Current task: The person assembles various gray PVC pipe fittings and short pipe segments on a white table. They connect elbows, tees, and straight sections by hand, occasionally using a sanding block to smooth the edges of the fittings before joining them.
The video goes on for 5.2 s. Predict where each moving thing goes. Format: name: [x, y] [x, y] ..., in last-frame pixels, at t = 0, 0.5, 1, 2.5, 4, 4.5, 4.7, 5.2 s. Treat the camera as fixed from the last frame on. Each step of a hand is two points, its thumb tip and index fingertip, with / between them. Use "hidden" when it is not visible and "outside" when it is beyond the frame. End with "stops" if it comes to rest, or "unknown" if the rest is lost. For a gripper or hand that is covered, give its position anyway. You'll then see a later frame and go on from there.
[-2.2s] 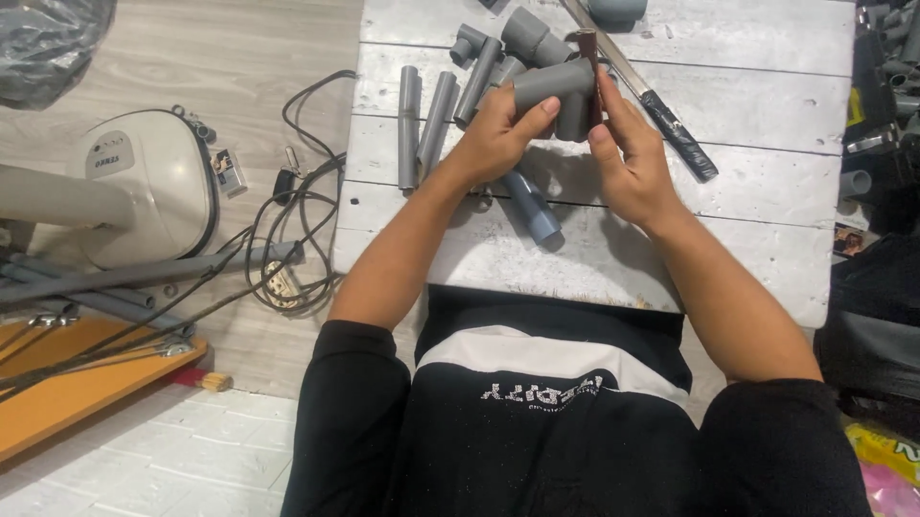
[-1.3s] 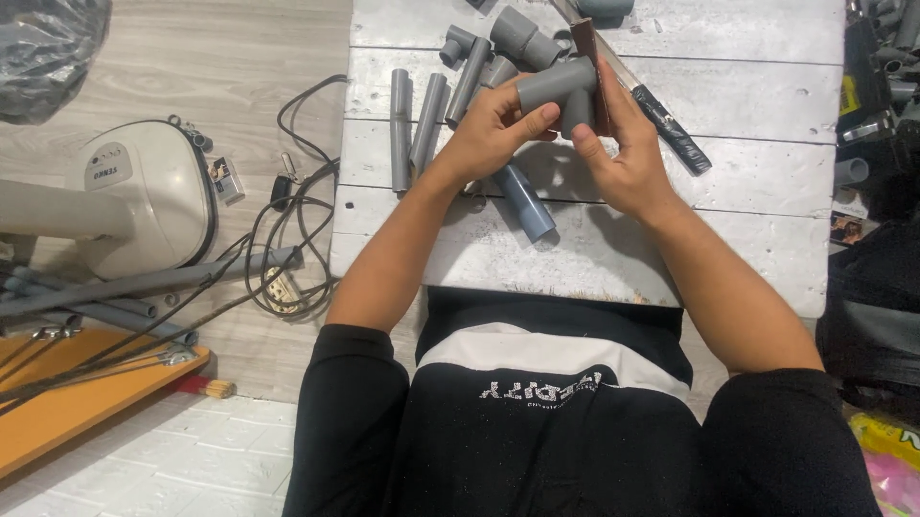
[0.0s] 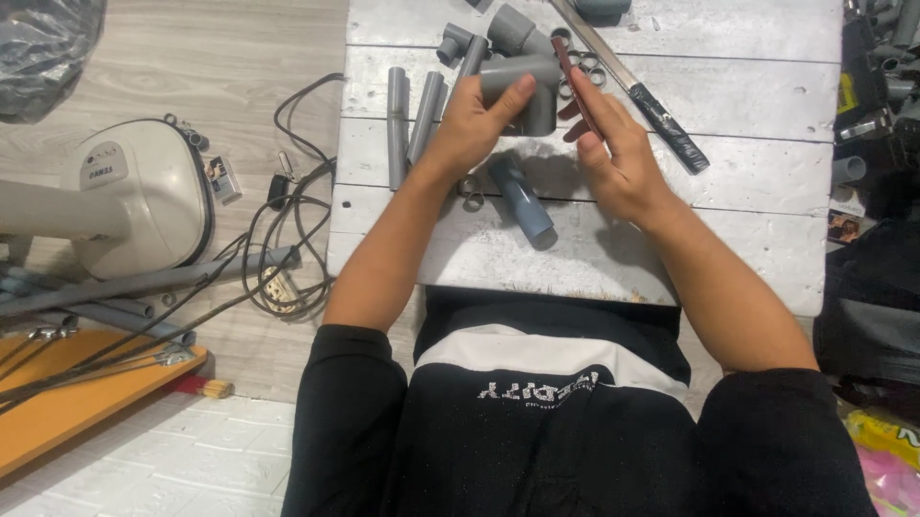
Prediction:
gray PVC tee fitting: [525, 85] [542, 108] [526, 90] [519, 102] [530, 67] [541, 78] [538, 82] [541, 101]
reddish-brown sanding block: [578, 90] [580, 85] [570, 94] [555, 103] [555, 103] [553, 117] [567, 106] [581, 86]
left hand: [530, 84]/[547, 76] [550, 108]/[565, 98] [545, 99]/[558, 91] [522, 63]/[541, 96] [512, 57]/[546, 80] [517, 67]/[537, 101] [517, 72]/[530, 111] [560, 113]/[560, 107]
right hand: [584, 139]/[575, 73] [575, 142]/[581, 70] [556, 156]/[570, 81] [547, 166]/[552, 106] [571, 145]/[565, 99] [572, 136]/[570, 118] [586, 130]/[590, 104] [585, 124]/[591, 62]

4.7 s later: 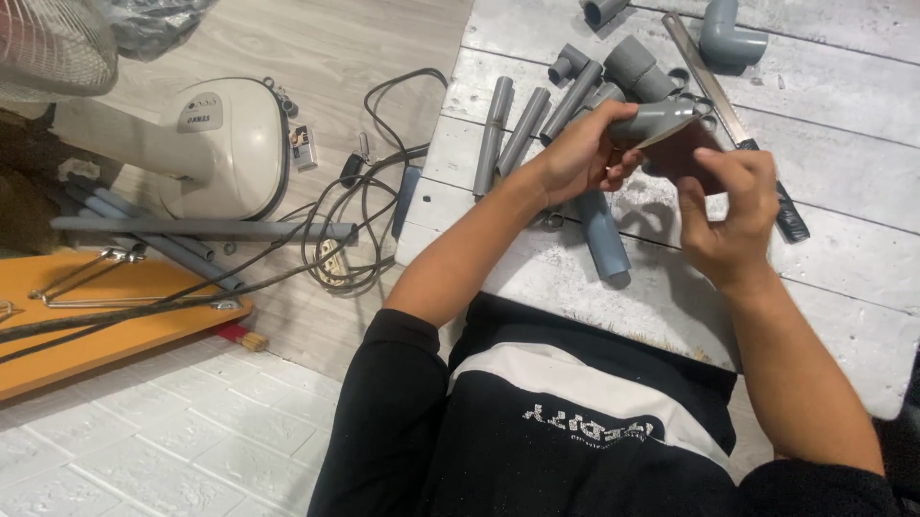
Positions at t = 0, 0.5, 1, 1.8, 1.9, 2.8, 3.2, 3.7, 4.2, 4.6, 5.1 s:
gray PVC tee fitting: [654, 122] [647, 140] [628, 109] [662, 139] [672, 160] [665, 164] [654, 149] [681, 153] [783, 116] [729, 151] [733, 164]
reddish-brown sanding block: [681, 152] [713, 137] [716, 138] [722, 139] [732, 140] [722, 144] [745, 129] [747, 142] stops
short gray PVC sleeve: hidden hidden hidden hidden hidden hidden hidden hidden [663, 110] [675, 130] [676, 132]
left hand: [635, 109]/[637, 149] [665, 156]/[664, 150] [655, 126]/[648, 109] [679, 156]/[691, 142] [681, 173]/[691, 161] [680, 171]/[669, 166] [660, 146]/[645, 163] [676, 165]/[684, 167] [670, 142]/[686, 121] [673, 167]/[700, 136] [673, 186]/[700, 145]
right hand: [690, 178]/[704, 154] [696, 174]/[717, 113] [867, 115]/[857, 56] [700, 186]/[717, 123] [704, 182]/[723, 121] [698, 189]/[714, 123] [720, 165]/[753, 119] [680, 194]/[713, 130] [789, 149]/[822, 119] [746, 170]/[756, 133] [738, 177]/[779, 133]

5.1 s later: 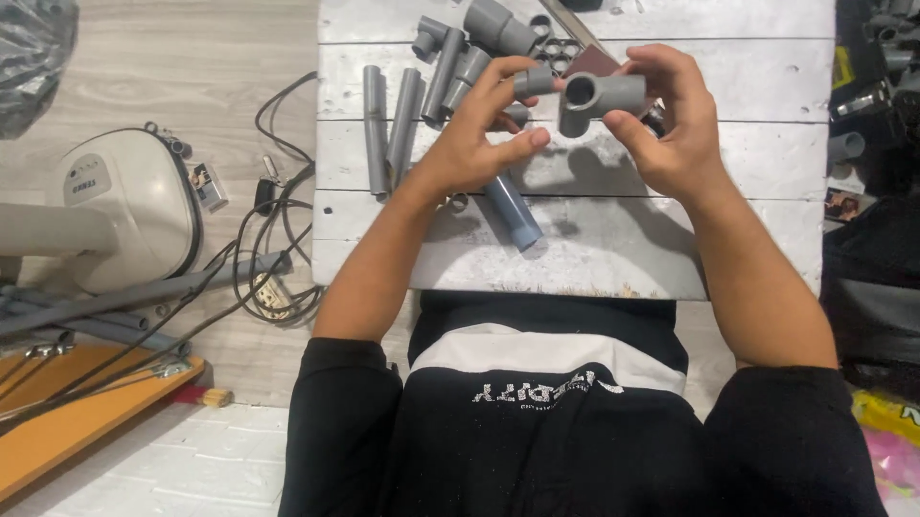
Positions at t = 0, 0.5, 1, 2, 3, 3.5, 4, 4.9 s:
gray PVC tee fitting: [599, 99] [592, 124] [555, 134] [554, 127] [610, 96] [607, 97] [600, 119] [585, 105]
short gray PVC sleeve: [533, 82] [558, 139] hidden hidden [532, 107] [538, 123] [546, 130] hidden
left hand: [546, 137]/[561, 89] [568, 191]/[565, 158] [574, 203]/[567, 79] [570, 181]/[552, 153] [552, 128]/[542, 124] [556, 139]/[513, 154] [563, 183]/[534, 165] [569, 189]/[549, 162]
right hand: [608, 111]/[631, 57] [580, 136]/[586, 90] [579, 155]/[610, 62] [576, 155]/[581, 113] [629, 98]/[641, 55] [622, 104]/[639, 60] [611, 122]/[621, 76] [597, 127]/[613, 76]

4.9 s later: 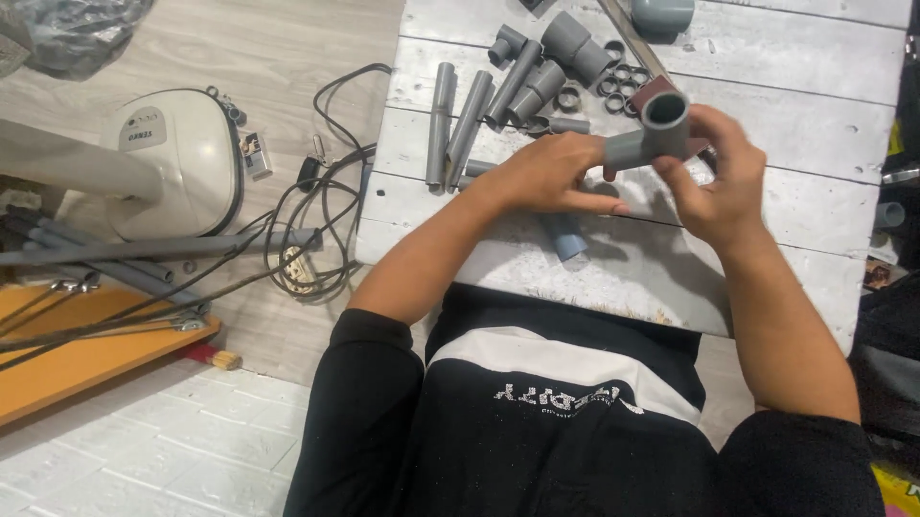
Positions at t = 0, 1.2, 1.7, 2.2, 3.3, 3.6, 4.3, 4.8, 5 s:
gray PVC tee fitting: [654, 132] [645, 137] [756, 89] [719, 100] [633, 154] [635, 152] [629, 157] [758, 97] [664, 139]
short gray PVC sleeve: hidden hidden [622, 126] [594, 116] hidden hidden hidden [595, 116] [604, 137]
left hand: [624, 210]/[606, 182] [617, 202]/[606, 188] [620, 169]/[637, 140] [615, 134]/[625, 129] [621, 209]/[633, 177] [621, 217]/[639, 180] [618, 220]/[640, 178] [607, 169]/[641, 112] [610, 192]/[638, 144]
right hand: [662, 154]/[687, 109] [656, 156]/[671, 117] [764, 106]/[790, 75] [727, 120]/[745, 85] [639, 172]/[654, 128] [640, 170]/[647, 126] [629, 175]/[641, 134] [761, 109]/[788, 68] [671, 151]/[690, 115]

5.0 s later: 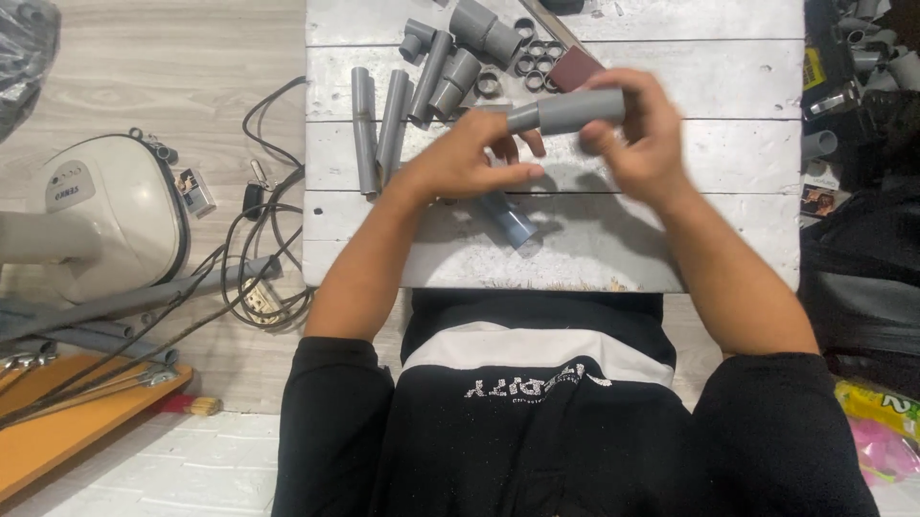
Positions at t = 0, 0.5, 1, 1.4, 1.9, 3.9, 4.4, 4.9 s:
gray PVC tee fitting: [581, 111] [541, 143] [541, 127] [553, 112] [532, 98] stops
left hand: [539, 172]/[557, 120] [549, 192]/[533, 176] [547, 181]/[553, 145] [540, 160]/[542, 137] [533, 115]/[539, 96] [532, 113]/[511, 126] [534, 113]/[507, 127] [527, 117]/[497, 132]
right hand: [589, 122]/[601, 82] [537, 160]/[547, 106] [551, 155]/[569, 87] [558, 138]/[577, 77] [581, 115]/[588, 63] unknown

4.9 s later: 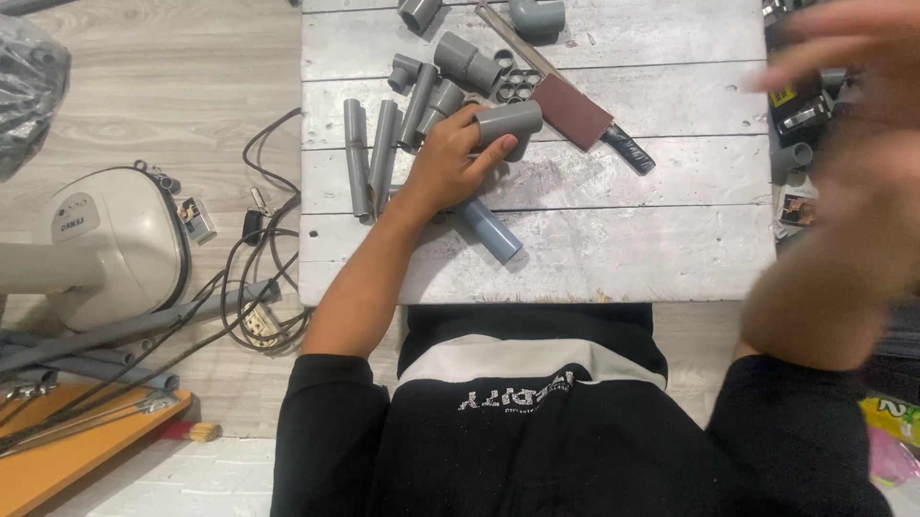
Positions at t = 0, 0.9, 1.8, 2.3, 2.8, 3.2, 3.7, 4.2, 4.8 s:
gray PVC tee fitting: [509, 124] [502, 130] [567, 129] [584, 113] [594, 126] [607, 131] [568, 149] [557, 158] [539, 165]
reddish-brown sanding block: [571, 111] [564, 119] [549, 117] stops
short gray PVC sleeve: hidden hidden [501, 136] [494, 135] [511, 155] [513, 144] [510, 143] [521, 161] [520, 155]
left hand: [509, 139]/[482, 154] [501, 143]/[500, 141] [521, 153]/[525, 126] [513, 147]/[524, 124] [527, 169]/[540, 147] [528, 165]/[542, 128] [531, 162]/[508, 168] [525, 183]/[511, 182] [515, 185]/[506, 179]
right hand: [834, 144]/[816, 53] [578, 133]/[578, 130] [570, 146]/[577, 108] [584, 137]/[606, 95] [577, 143]/[581, 114] [594, 144]/[616, 104] [562, 157]/[567, 124] [547, 171]/[558, 137] [549, 169]/[552, 131]

